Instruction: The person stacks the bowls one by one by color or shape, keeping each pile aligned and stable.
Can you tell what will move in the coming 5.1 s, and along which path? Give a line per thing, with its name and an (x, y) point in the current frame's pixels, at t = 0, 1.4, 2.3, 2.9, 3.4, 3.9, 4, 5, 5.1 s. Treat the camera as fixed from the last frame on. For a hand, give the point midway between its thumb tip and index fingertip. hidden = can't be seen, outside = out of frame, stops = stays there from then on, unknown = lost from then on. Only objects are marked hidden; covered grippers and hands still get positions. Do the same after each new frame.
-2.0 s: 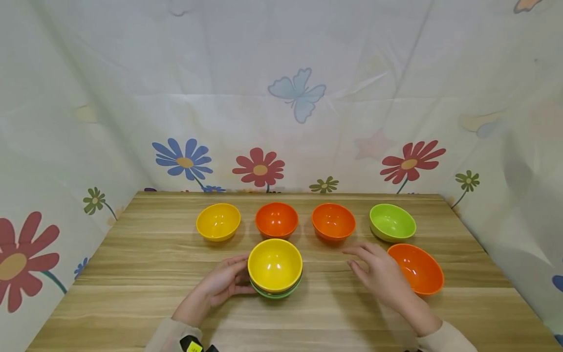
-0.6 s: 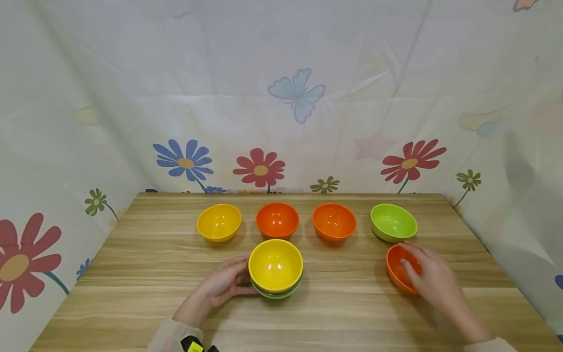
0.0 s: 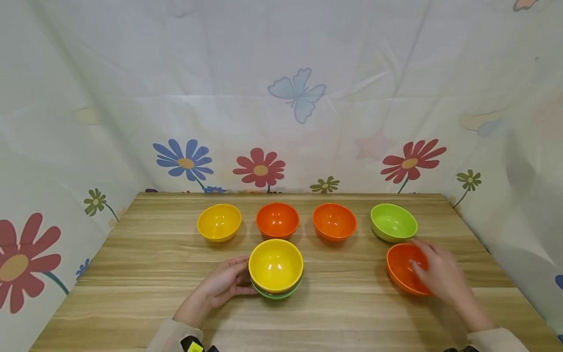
orange plastic bowl: (413, 270) (415, 269) (414, 269) (413, 269) (400, 267) (387, 263) (384, 263) (350, 246) (347, 245)
right hand: (411, 249) (428, 252) (432, 255) (431, 254) (416, 251) (402, 246) (400, 245) (365, 225) (362, 224)

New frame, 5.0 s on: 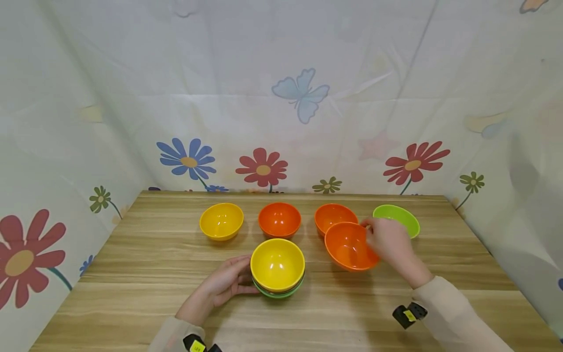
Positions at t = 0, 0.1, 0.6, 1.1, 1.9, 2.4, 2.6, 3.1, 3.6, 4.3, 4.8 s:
orange plastic bowl: (352, 246) (348, 246) (334, 240) (319, 236) (299, 236) (285, 243) (281, 249) (279, 257) stops
right hand: (367, 226) (364, 225) (350, 219) (333, 214) (313, 212) (300, 218) (298, 222) (294, 229) (293, 233) stops

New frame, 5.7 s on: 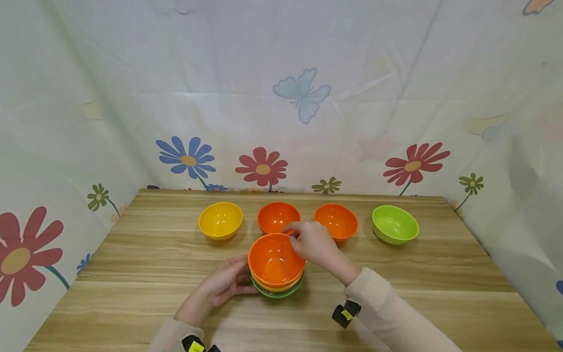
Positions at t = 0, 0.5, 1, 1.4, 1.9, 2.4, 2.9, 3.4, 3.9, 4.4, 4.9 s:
right hand: (291, 234) (293, 231) (299, 233) (303, 236) (303, 244) (301, 251) stops

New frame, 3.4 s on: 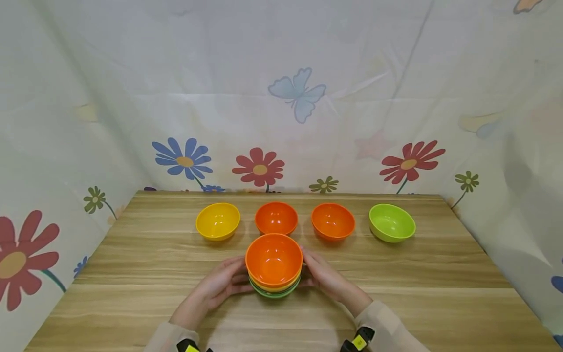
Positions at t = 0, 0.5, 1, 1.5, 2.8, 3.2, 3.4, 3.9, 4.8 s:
left hand: (257, 255) (238, 249) (214, 244) (203, 233) (206, 215) stops

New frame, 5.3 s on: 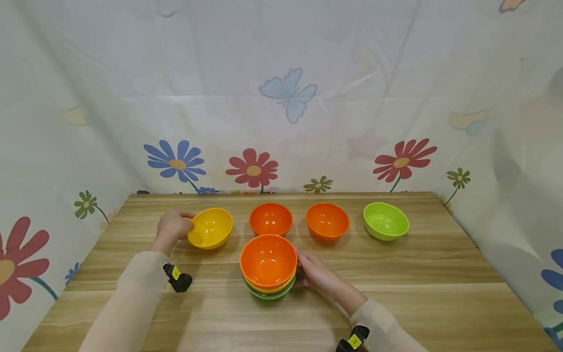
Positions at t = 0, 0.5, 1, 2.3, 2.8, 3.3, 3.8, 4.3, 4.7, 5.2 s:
golden yellow plastic bowl: (209, 228) (209, 231) (213, 232) (237, 233) (254, 241) (267, 249) (268, 255) stops
left hand: (201, 221) (202, 219) (207, 216) (233, 212) (251, 216) (263, 224) (262, 230) stops

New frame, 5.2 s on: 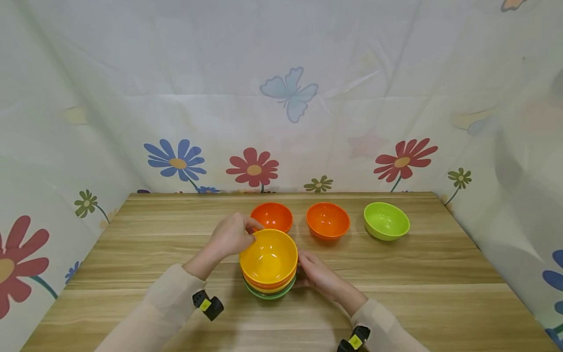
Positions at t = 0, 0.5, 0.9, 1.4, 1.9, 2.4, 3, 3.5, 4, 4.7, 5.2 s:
left hand: (262, 233) (263, 232) (264, 233) (264, 234) (263, 234) (265, 230) (260, 223) (255, 217) (252, 210) (255, 208) (260, 212)

